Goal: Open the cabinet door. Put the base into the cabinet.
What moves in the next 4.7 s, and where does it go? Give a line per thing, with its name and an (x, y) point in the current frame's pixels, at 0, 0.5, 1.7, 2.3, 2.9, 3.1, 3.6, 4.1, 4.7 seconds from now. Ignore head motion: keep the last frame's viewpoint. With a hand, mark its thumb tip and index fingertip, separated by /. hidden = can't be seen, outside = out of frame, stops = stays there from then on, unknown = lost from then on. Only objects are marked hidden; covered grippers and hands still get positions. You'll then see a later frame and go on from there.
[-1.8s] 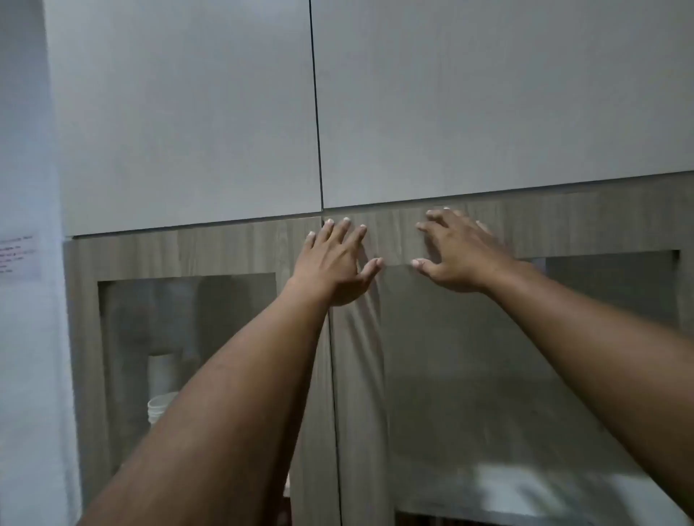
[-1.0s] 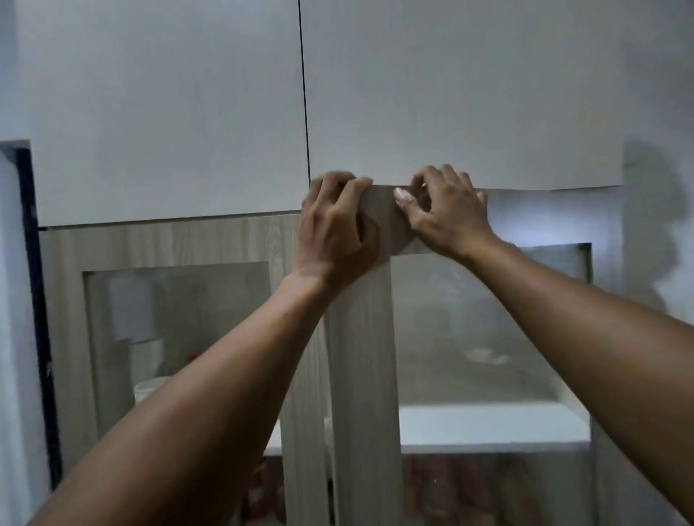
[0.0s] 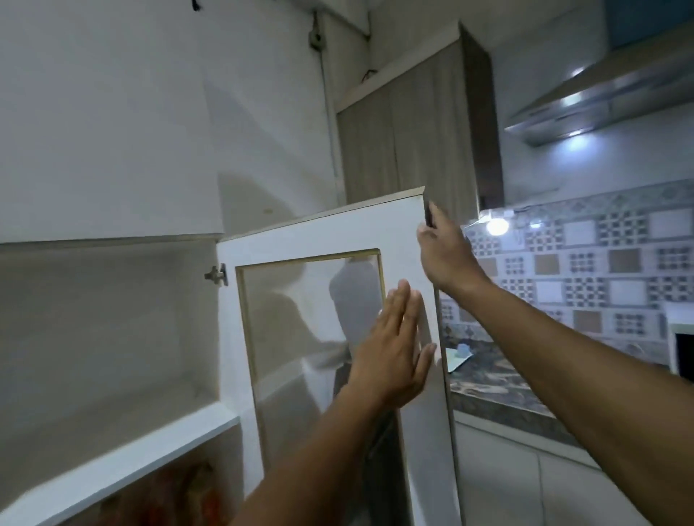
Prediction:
wood-framed glass cabinet door: (331, 401) (337, 387) hidden hidden hidden hidden hidden hidden hidden
left hand: (437, 341)/(416, 288) (412, 370)/(417, 320) unknown
right hand: (421, 222)/(414, 207) (428, 303)/(438, 263) outside unknown

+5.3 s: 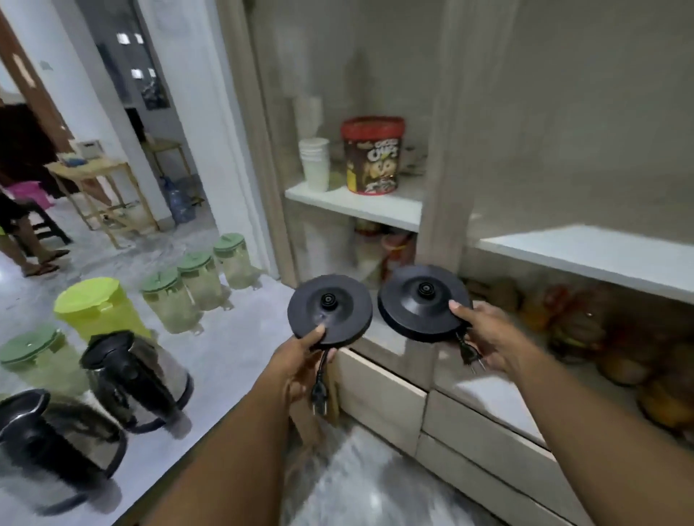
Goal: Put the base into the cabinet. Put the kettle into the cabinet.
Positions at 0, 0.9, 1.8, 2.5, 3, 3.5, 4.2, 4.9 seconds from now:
round black kettle base: (330, 309) (655, 187) outside (684, 185) outside outside stops
round black kettle base: (425, 300) outside outside outside outside outside stops
steel kettle with black handle: (54, 450) (54, 450) (54, 450) (54, 450) (54, 450) (54, 450) (54, 450) (50, 426)
left hand: (326, 327)/(325, 323) (655, 194)/(639, 206) outside/(665, 173) outside outside (600, 175)/(568, 155) (150, 302)/(134, 286) (86, 429)/(77, 438)
right hand: (448, 305)/(449, 311) outside outside outside outside (615, 165)/(623, 140) (208, 254)/(211, 258) (133, 379)/(139, 379)

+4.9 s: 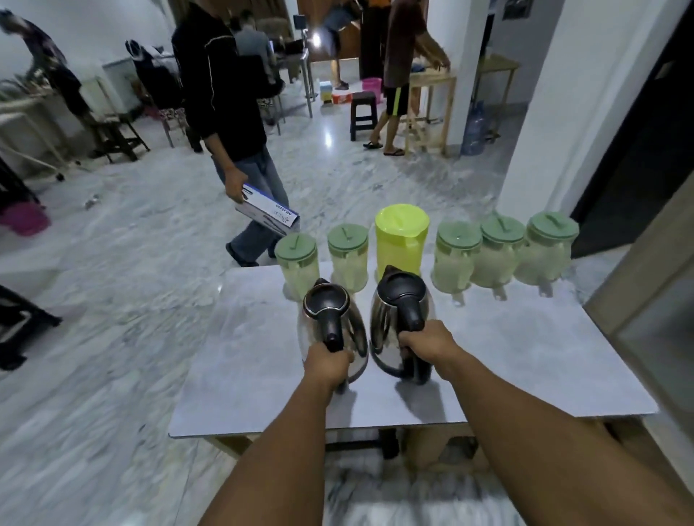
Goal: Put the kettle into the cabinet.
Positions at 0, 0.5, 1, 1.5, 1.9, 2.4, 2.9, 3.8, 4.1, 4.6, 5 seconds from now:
steel kettle with black handle: (332, 329) (395, 363) hidden hidden hidden hidden hidden hidden hidden hidden hidden
steel kettle with black handle: (402, 322) (535, 396) hidden hidden hidden hidden hidden hidden hidden hidden hidden
left hand: (353, 358)/(343, 355) (408, 376)/(406, 363) unknown
right hand: (403, 342)/(405, 343) (545, 390)/(549, 391) unknown

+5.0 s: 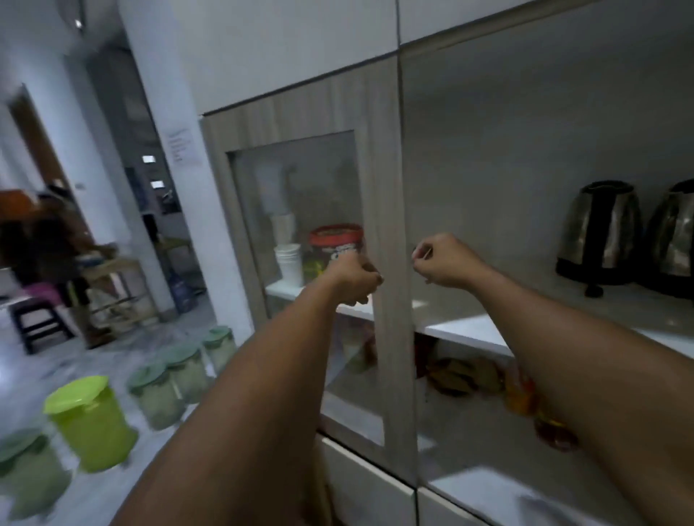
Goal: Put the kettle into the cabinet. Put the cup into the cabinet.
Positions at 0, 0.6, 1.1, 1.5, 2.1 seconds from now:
clear pitcher with green lid: (220, 347) (220, 347) (220, 347) (215, 352) (224, 330)
clear pitcher with green lid: (186, 372) (186, 372) (186, 372) (181, 376) (191, 353)
left hand: (377, 279)/(376, 288) (113, 368)/(110, 372) (198, 362)/(192, 371) (197, 369)/(192, 375) (199, 347)/(191, 359)
right hand: (416, 263)/(416, 272) (170, 333)/(174, 332) (211, 344)/(228, 337) (214, 353)/(221, 355) (219, 329)/(224, 331)

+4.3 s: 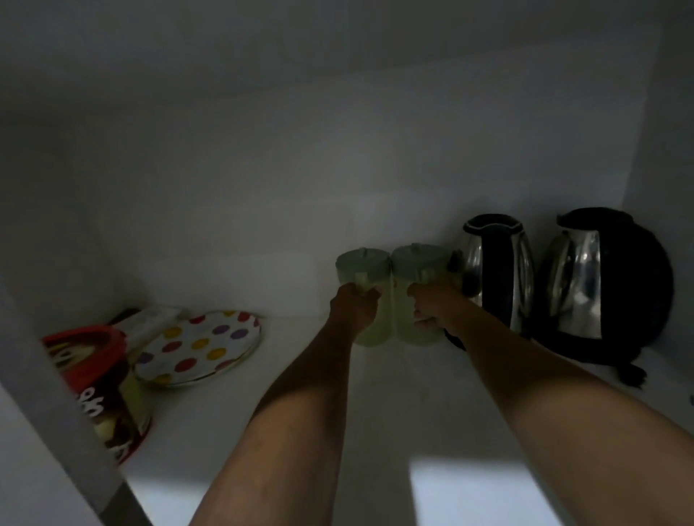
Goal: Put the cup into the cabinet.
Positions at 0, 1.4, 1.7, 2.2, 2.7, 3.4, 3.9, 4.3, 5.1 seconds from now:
clear pitcher with green lid: (364, 294) hidden hidden hidden hidden (362, 271) stops
clear pitcher with green lid: hidden outside outside outside outside hidden outside (383, 341) (341, 331)
large yellow-green pitcher: hidden hidden hidden hidden hidden hidden hidden (296, 367) (299, 289)

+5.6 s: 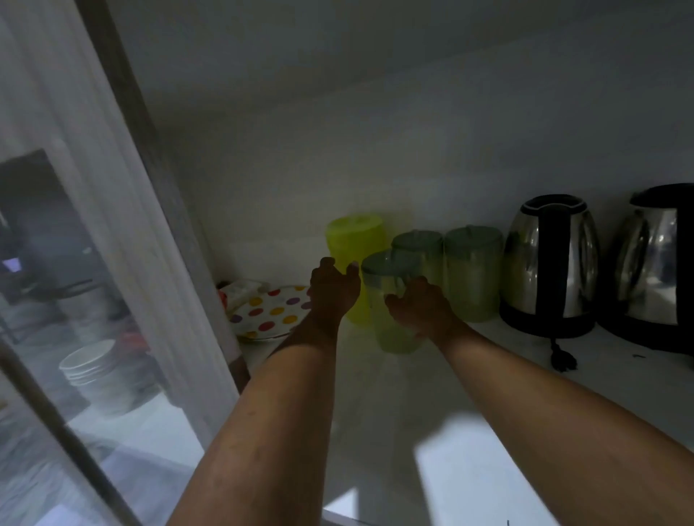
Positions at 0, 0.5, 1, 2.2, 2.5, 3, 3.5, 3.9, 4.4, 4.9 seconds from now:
clear pitcher with green lid: (394, 302) (386, 327) stops
clear pitcher with green lid: hidden hidden hidden outside outside outside hidden (693, 516) (491, 304) (474, 311)
clear pitcher with green lid: hidden hidden hidden hidden hidden hidden hidden outside (411, 337) (407, 321)
left hand: (357, 261)/(335, 264) (348, 298)/(326, 279) outside unknown
right hand: (384, 294)/(412, 286) (379, 323)/(400, 301) outside outside outside outside unknown

